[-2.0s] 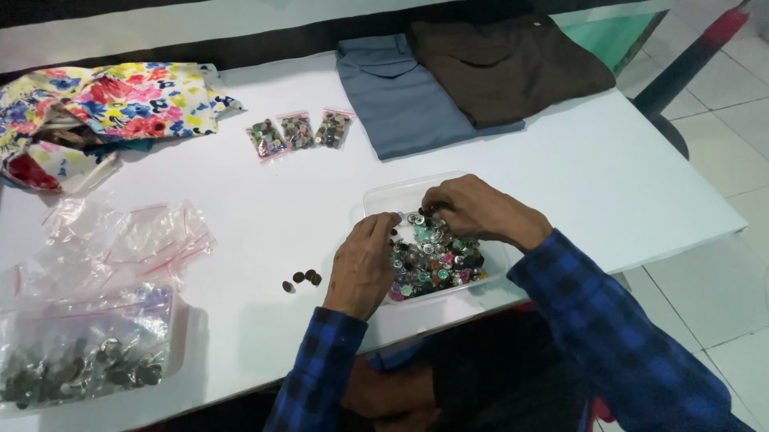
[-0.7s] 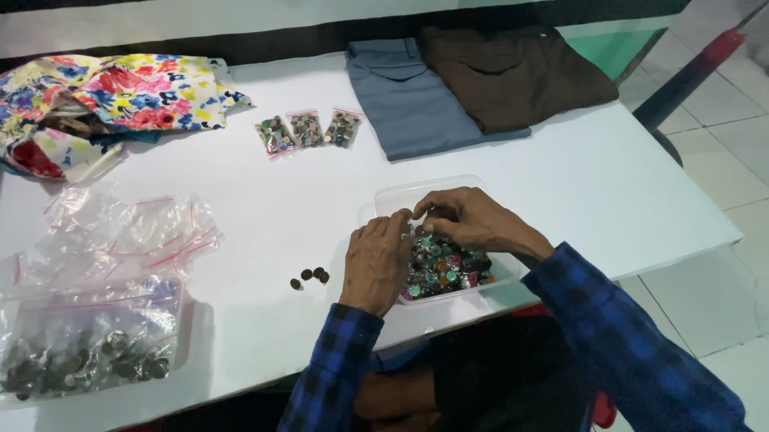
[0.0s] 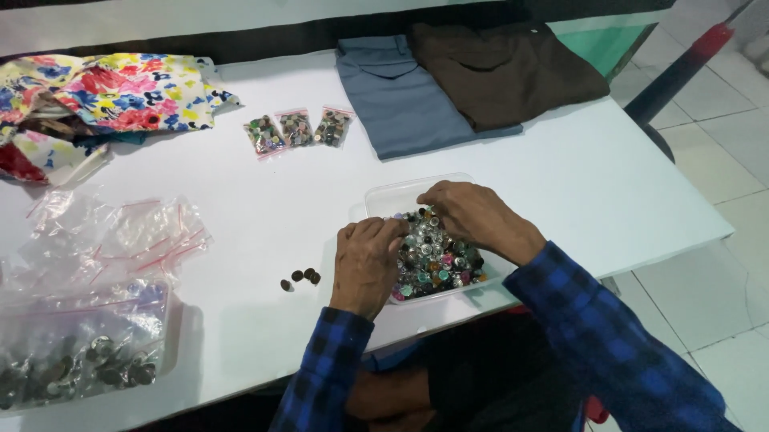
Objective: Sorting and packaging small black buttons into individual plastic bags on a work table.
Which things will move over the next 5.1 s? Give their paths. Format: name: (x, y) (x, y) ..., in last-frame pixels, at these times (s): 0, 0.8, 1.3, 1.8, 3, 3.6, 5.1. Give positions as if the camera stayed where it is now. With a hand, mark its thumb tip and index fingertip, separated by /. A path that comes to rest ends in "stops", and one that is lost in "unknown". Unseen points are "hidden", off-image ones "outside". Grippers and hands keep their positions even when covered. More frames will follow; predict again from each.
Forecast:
left hand: (400, 240)/(408, 234) (391, 235)/(401, 226) (391, 232)/(399, 224) (393, 233)/(399, 228) (392, 232)/(399, 228) (392, 231)/(398, 225) (387, 231)/(391, 225)
right hand: (441, 209)/(425, 204) (425, 217)/(412, 214) (436, 241)/(424, 234) (428, 226)/(419, 227) (434, 226)/(416, 223) (435, 231)/(419, 230) (413, 226)/(405, 225)

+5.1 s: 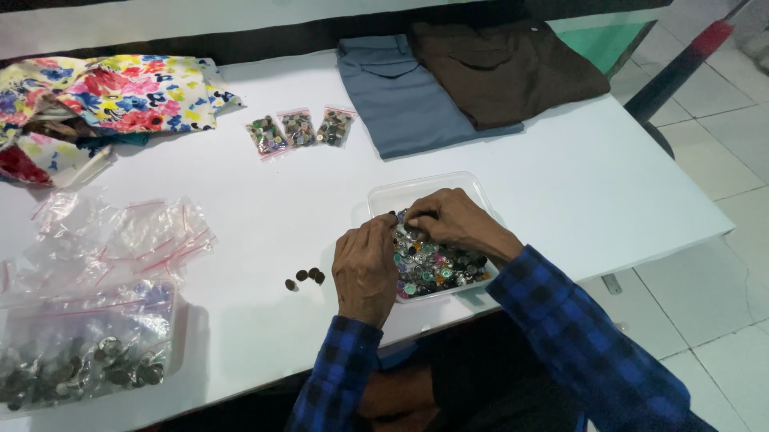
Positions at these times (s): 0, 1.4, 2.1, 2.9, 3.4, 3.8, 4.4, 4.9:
left hand: (390, 229)/(394, 223) (282, 308)/(283, 302) (292, 307)/(279, 286) (290, 309)/(279, 281) (291, 314)/(292, 291) (289, 314)/(287, 290) (293, 311)/(286, 285) (299, 308)/(289, 282)
right hand: (416, 225)/(408, 224) (310, 301)/(305, 298) (307, 305)/(315, 270) (307, 308)/(311, 274) (309, 313)/(308, 282) (310, 310)/(310, 281) (305, 309)/(306, 280) (307, 305)/(311, 270)

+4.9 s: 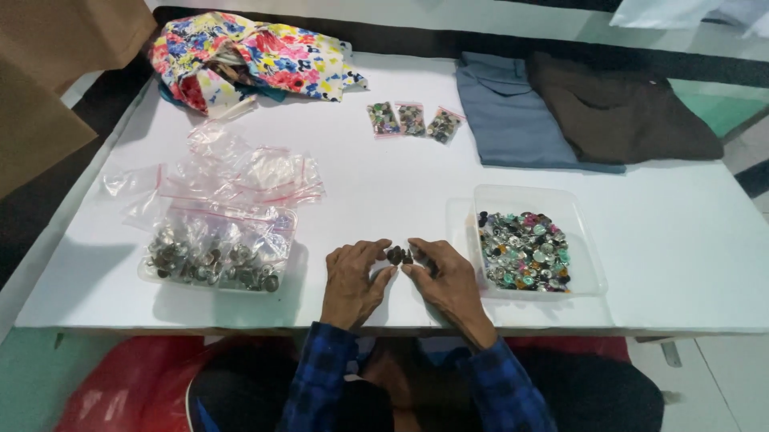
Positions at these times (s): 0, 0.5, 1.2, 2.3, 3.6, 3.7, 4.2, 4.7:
small black button: hidden hidden hidden hidden hidden (491, 216) (400, 270) (396, 264)
small black button: hidden hidden hidden hidden hidden (516, 223) (412, 275) (409, 265)
left hand: (396, 269)/(391, 245) (460, 261)/(467, 244) (504, 236)/(510, 227) (500, 243)/(508, 232) (496, 227)/(500, 228) (484, 220)/(484, 218) (396, 278)/(393, 271) (399, 272)/(394, 249)
right hand: (404, 268)/(412, 240) (498, 276)/(496, 256) (525, 241)/(513, 238) (518, 238)/(508, 232) (516, 229)/(511, 223) (522, 223)/(518, 213) (420, 284)/(416, 272) (411, 271)/(420, 246)

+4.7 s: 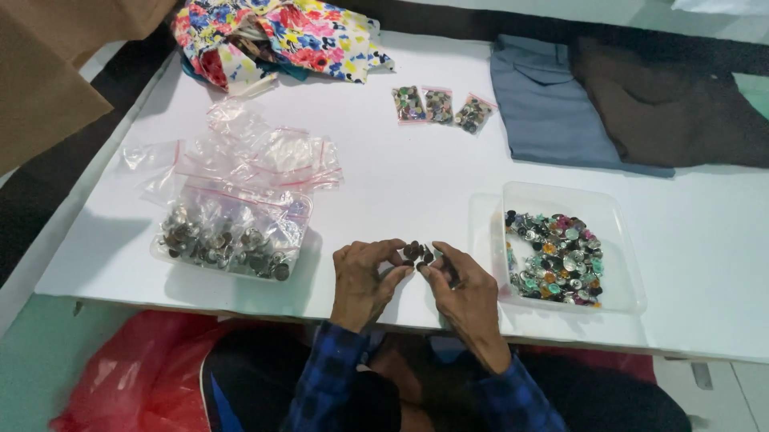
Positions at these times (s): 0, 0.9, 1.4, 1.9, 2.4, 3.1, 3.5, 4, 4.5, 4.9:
small clear zip bag: hidden hidden (299, 174) (306, 171) (370, 192) (479, 193) (494, 194) (480, 222) (451, 259) (396, 261)
left hand: (410, 272)/(407, 247) (391, 263)/(384, 243) (352, 231)/(346, 208) (344, 233)/(347, 218) (378, 228)/(343, 197) (496, 208)/(487, 209) (483, 200)/(498, 196) (442, 235)/(483, 219) (434, 265)/(430, 274) (378, 256)/(391, 252)
right hand: (423, 272)/(435, 246) (432, 271)/(443, 243) (332, 182)/(311, 158) (336, 160)/(330, 154) (404, 181)/(402, 177) (504, 220)/(489, 217) (528, 222)/(497, 205) (513, 245)/(499, 237) (486, 281)/(465, 268) (445, 259)/(427, 238)

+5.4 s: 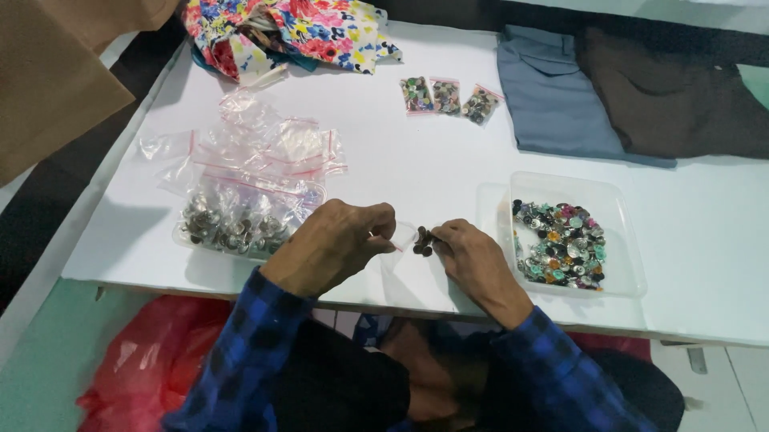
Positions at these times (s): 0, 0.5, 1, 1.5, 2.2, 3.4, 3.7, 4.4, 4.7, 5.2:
small clear zip bag: (399, 244) (401, 240) (393, 237) (386, 237) (391, 240) (385, 239) (389, 240) (380, 237) (379, 237) (375, 241)
left hand: (380, 246)/(384, 238) (395, 234)/(397, 224) (386, 233)/(388, 223) (378, 235)/(382, 227) (384, 237)/(390, 228) (378, 234)/(381, 229) (382, 235)/(384, 231) (370, 231)/(373, 223) stops
right hand: (438, 244)/(431, 233) (435, 230)/(428, 215) (436, 228)/(430, 216) (433, 253)/(436, 237) (438, 240)/(438, 228) (434, 238)/(429, 231) (426, 232)/(427, 216) (403, 251)/(399, 242) (408, 246)/(402, 237) (400, 225)/(395, 206)

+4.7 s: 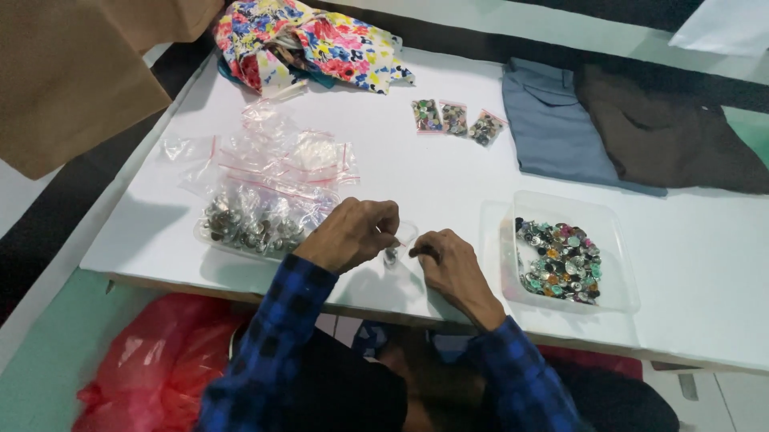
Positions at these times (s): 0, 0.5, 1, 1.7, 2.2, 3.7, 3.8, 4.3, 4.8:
small clear zip bag: (398, 245) (394, 248) (393, 244) (402, 238) (404, 229) (413, 201) (414, 201) (411, 204) (418, 214)
left hand: (389, 241)/(392, 236) (391, 243)/(392, 237) (385, 240)/(386, 236) (419, 226)/(410, 209) (412, 204)/(403, 201) (391, 194)/(376, 181) (401, 204)/(381, 180) (407, 208)/(383, 184) (400, 205)/(388, 196)
right hand: (421, 257)/(415, 248) (419, 233)/(416, 215) (424, 256)/(419, 247) (411, 240)/(417, 197) (422, 213)/(420, 207) (443, 196)/(439, 195) (442, 197)/(440, 195) (441, 197)/(441, 193) (436, 202)/(440, 195)

